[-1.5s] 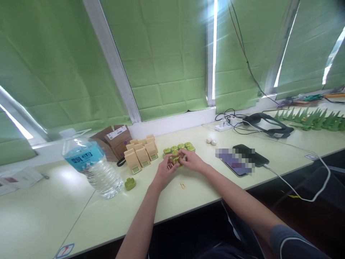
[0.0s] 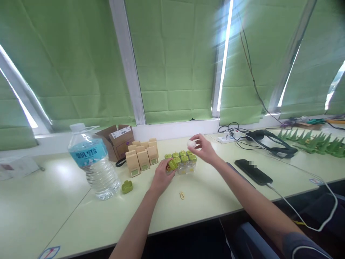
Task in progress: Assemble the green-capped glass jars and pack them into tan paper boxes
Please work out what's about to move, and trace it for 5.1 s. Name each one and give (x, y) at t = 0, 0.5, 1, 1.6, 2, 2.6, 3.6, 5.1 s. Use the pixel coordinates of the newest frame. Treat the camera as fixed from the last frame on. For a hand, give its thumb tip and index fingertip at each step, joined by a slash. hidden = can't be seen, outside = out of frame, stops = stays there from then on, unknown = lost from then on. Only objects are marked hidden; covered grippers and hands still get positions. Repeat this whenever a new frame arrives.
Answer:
small white ball: (191, 144) (180, 162) (180, 163) (179, 164) (178, 164) (177, 165) stops
right hand: (188, 148)/(190, 142) (179, 163)/(178, 160) (178, 163)/(180, 161) (177, 167)/(179, 164) (177, 167)/(176, 162) (176, 170)/(175, 163) (177, 171)/(176, 167) (175, 171)/(176, 167)

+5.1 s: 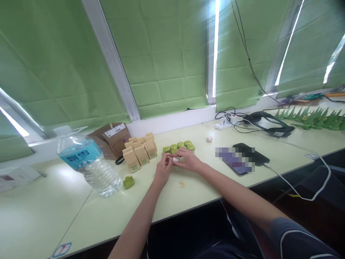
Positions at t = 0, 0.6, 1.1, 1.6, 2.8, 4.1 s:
right hand: (173, 163)/(173, 159) (175, 162)/(173, 161) (174, 161)/(170, 154) (173, 161)/(172, 152) (177, 156)/(174, 155) (174, 156)/(175, 157)

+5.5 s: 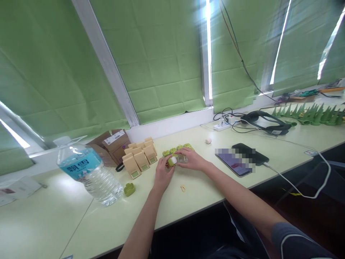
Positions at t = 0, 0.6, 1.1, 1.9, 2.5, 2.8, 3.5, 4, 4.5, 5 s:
green flower-shaped cap: (170, 162) (174, 164) (175, 163) (176, 163) (177, 160) (178, 163) (175, 161) (177, 162) (173, 166) (171, 166)
small clear glass jar: (181, 158) (181, 160) (180, 160) (173, 166) (172, 165) (174, 168) (174, 165) (175, 167) (173, 171) (171, 171)
left hand: (173, 165)/(172, 156) (176, 167)/(176, 158) (177, 167)/(176, 158) (180, 169)/(176, 158) (175, 164)/(173, 158) (180, 170)/(175, 160) (174, 166)/(174, 158) (168, 165)/(168, 160) (167, 166)/(168, 165) (165, 160)/(165, 161)
right hand: (178, 165)/(174, 154) (176, 162)/(174, 157) (177, 161)/(174, 158) (176, 162)/(173, 160) (176, 169)/(174, 155) (177, 175)/(176, 159) (175, 168)/(173, 157) (179, 166)/(178, 163) (176, 170)/(173, 167) (176, 166)/(170, 164)

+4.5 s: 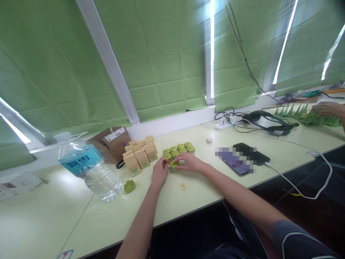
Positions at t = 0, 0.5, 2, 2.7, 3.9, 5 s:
left hand: (167, 164)/(168, 163) (165, 158)/(166, 160) (169, 164)/(166, 153) (172, 162)/(166, 154) (165, 161)/(163, 160) (156, 162)/(156, 163)
right hand: (176, 168)/(174, 166) (177, 165)/(170, 162) (184, 161)/(181, 163) (190, 149)/(190, 145) (177, 162)/(176, 164) (177, 189)/(178, 184)

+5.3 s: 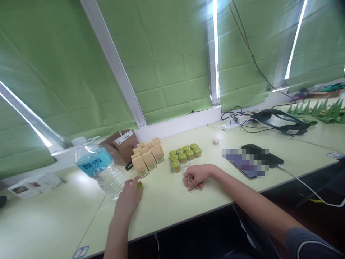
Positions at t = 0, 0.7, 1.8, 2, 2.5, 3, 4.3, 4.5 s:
green flower-shaped cap: (139, 185) (168, 164) (179, 160) stops
left hand: (139, 187)/(140, 178) (167, 170)/(168, 159) (181, 162)/(181, 153) stops
right hand: (190, 194)/(189, 188) (185, 152)/(186, 153) (184, 159)/(183, 156) stops

